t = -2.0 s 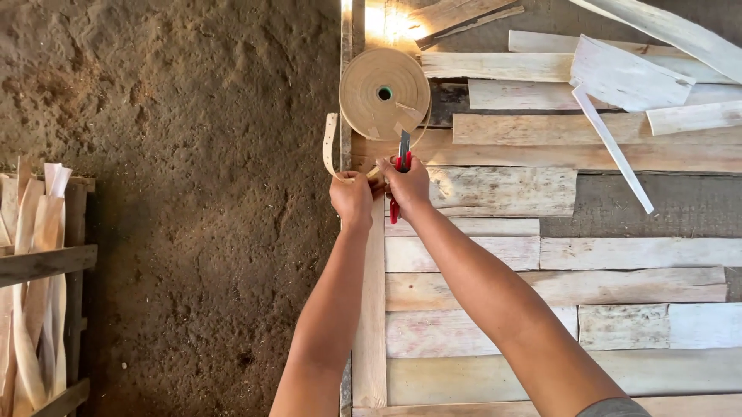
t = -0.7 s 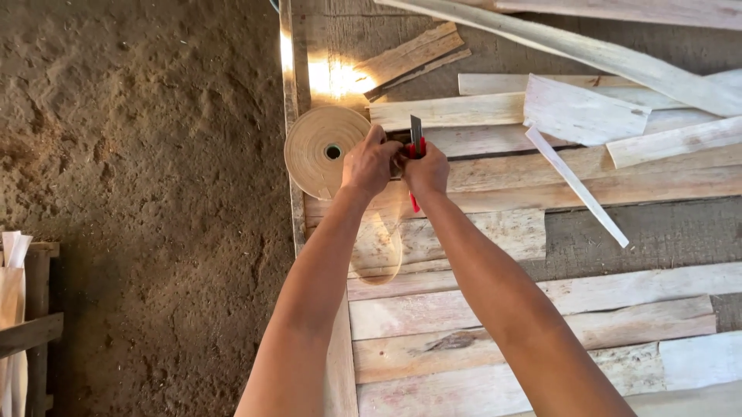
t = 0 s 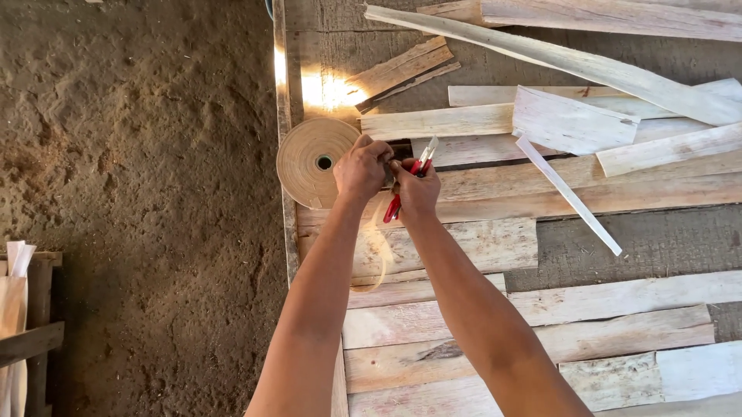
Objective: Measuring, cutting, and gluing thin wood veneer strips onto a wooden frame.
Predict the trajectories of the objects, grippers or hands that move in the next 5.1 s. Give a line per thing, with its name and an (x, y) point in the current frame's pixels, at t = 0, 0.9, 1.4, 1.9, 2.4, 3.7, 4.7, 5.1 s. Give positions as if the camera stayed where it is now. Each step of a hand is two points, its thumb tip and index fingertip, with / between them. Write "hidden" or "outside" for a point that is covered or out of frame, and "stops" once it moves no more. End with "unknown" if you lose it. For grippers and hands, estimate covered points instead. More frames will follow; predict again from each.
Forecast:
red utility knife: (410, 180) outside outside outside outside outside outside outside
strip of perforated paper tape: (380, 249) (456, 398) outside outside outside outside outside outside
left hand: (386, 153)/(390, 158) (543, 403)/(538, 396) outside outside outside outside outside outside
right hand: (392, 162)/(404, 164) (567, 406)/(568, 404) outside outside outside outside outside outside

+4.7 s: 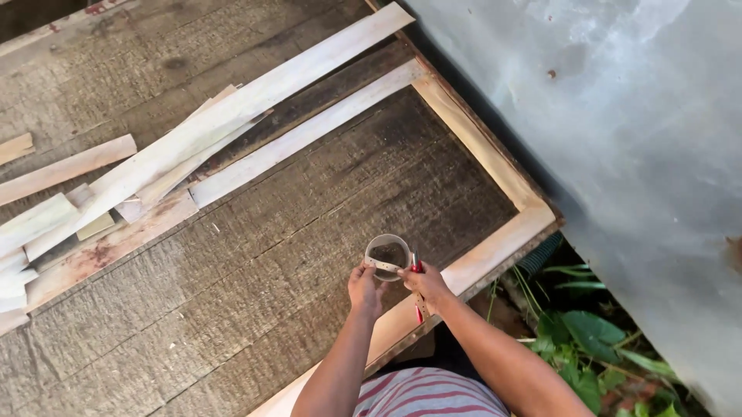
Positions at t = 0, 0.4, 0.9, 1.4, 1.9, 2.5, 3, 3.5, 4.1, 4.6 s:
red utility knife: (417, 286) (463, 200) (460, 139) (449, 127) (449, 123) (457, 118) (469, 79) (450, 77) (452, 70) (453, 72)
strip of perforated paper tape: (400, 272) (465, 214) (462, 156) (452, 144) (452, 144) (460, 139) (466, 106) (442, 109) (435, 102) (441, 88)
clear plastic cup: (387, 256) (425, 192) (425, 134) (413, 120) stops
left hand: (375, 264)/(372, 265) (415, 199)/(413, 201) (416, 136)/(415, 139) (402, 120)/(399, 118) (428, 134)/(428, 108) (423, 127)/(426, 110) (422, 92)/(419, 70) (414, 85)/(415, 65) (440, 70)/(429, 59) (442, 82)/(427, 61)
right hand: (395, 271)/(405, 272) (440, 192)/(450, 195) (439, 134)/(451, 139) (431, 122)/(440, 126) (433, 122)/(439, 126) (440, 120)/(447, 123) (452, 72)/(461, 75) (435, 74)/(440, 76) stops

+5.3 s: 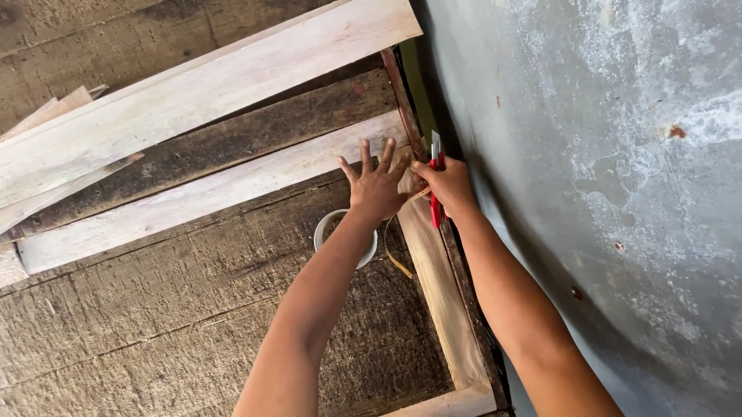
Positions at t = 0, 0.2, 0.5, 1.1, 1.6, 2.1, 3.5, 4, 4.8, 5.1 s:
red utility knife: (436, 178) (442, 184) (445, 186) (452, 193) (436, 152) (444, 134) (434, 169) (444, 195) (434, 217) (398, 256)
strip of perforated paper tape: (390, 232) (396, 261) (414, 219) (415, 229) (412, 277) (431, 200) (411, 277) (417, 206) (408, 247) (389, 276)
left hand: (409, 198)/(409, 154) (418, 190)/(414, 157) (414, 175)/(412, 162) (417, 179)/(414, 160) (427, 195)/(413, 170) (426, 192)/(412, 161) (420, 194)/(401, 159) (410, 188)/(394, 145) (374, 167)/(372, 164) (326, 222)/(319, 221)
right hand: (408, 163)/(419, 170) (415, 167)/(423, 176) (417, 169)/(424, 176) (432, 164)/(434, 174) (407, 159)/(403, 154) (419, 148)/(414, 147) (431, 174)/(438, 176) (430, 184)/(430, 192) (408, 199)/(416, 198) (368, 258)/(376, 254)

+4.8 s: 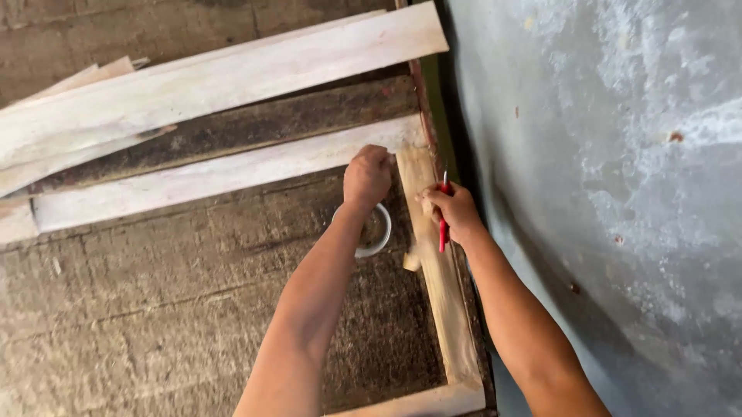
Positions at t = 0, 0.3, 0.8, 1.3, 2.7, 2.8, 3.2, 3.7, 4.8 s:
red utility knife: (444, 211) (409, 242) (391, 274) (381, 283) (441, 246) (439, 231) (422, 183) stops
strip of perforated paper tape: (417, 237) (399, 261) (376, 274) (366, 281) (415, 273) (418, 263) (400, 218) (396, 218) (393, 215)
left hand: (392, 161)/(389, 158) (343, 207)/(337, 205) (322, 258)/(321, 254) (344, 267)/(336, 269) (370, 220)/(362, 220) (378, 197)/(372, 200) (379, 170)/(399, 141) (387, 166)/(414, 146) (388, 169)/(415, 160)
right hand: (421, 193)/(429, 192) (381, 242)/(388, 240) (368, 261)/(379, 261) (359, 271)/(376, 275) (418, 228)/(427, 224) (419, 209)/(427, 208) (407, 167)/(411, 169) stops

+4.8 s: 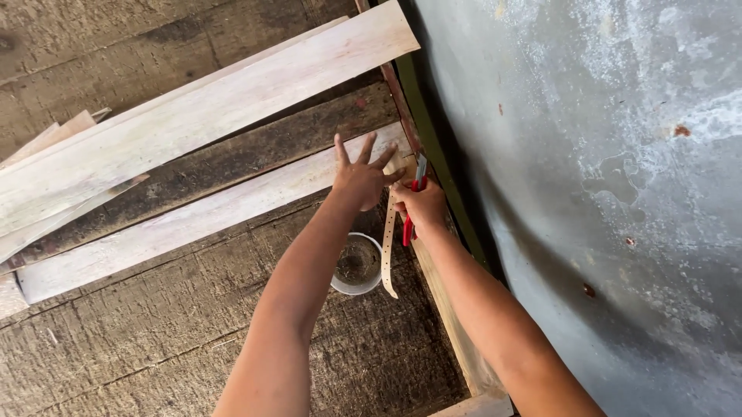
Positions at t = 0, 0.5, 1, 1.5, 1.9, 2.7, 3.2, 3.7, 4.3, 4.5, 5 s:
red utility knife: (415, 197) (420, 207) (420, 183) (439, 185) (442, 187) (420, 149) (412, 137) stops
strip of perforated paper tape: (388, 234) (384, 235) (404, 239) (416, 241) (415, 240) (419, 243) (425, 249) stops
left hand: (375, 188)/(402, 174) (392, 188)/(383, 183) (389, 189)/(384, 183) (391, 185)/(386, 186) (390, 192)/(386, 188) (386, 201)/(391, 165) (390, 206)/(395, 167) (391, 204)/(395, 167) (397, 200)/(400, 171) stops
right hand: (393, 185)/(404, 186) (393, 194)/(406, 189) (413, 183)/(418, 185) (414, 181)/(416, 177) (420, 187)/(427, 182) (398, 151)/(418, 145) (393, 146)/(415, 138) (396, 148)/(417, 139) (392, 160)/(418, 138) (395, 152)/(419, 137) (398, 146)/(420, 136)

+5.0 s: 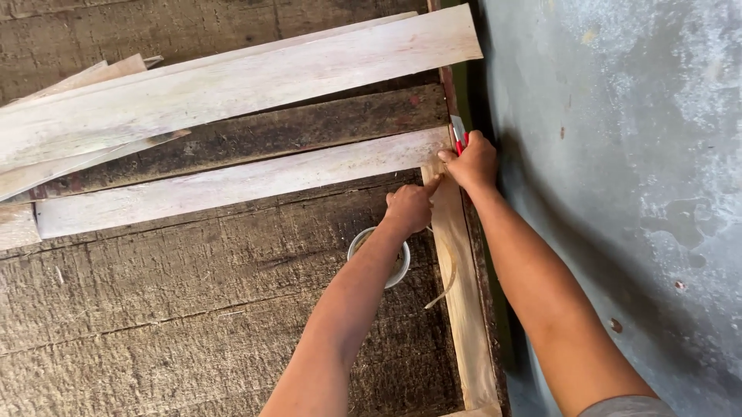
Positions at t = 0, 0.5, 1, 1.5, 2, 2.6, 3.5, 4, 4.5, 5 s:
red utility knife: (461, 148) (429, 266) (389, 354) outside outside outside (1, 412) (14, 394) outside outside
strip of perforated paper tape: (450, 261) (384, 273) (345, 319) outside outside outside outside (42, 399) (19, 377) (25, 365)
clear plastic cup: (379, 257) (379, 257) (354, 292) (248, 411) outside (69, 406) (29, 328) stops
left hand: (431, 206)/(440, 181) (373, 239)/(375, 229) (335, 299)/(335, 304) outside outside outside/(20, 411) outside (2, 379)/(15, 372) outside/(8, 371) outside
right hand: (441, 152)/(465, 147) (406, 237)/(413, 222) (372, 302)/(374, 284) outside/(269, 399) outside outside/(87, 397) (82, 355)/(110, 336) (100, 352)/(117, 328) (18, 381)/(25, 389) (33, 357)/(52, 360)

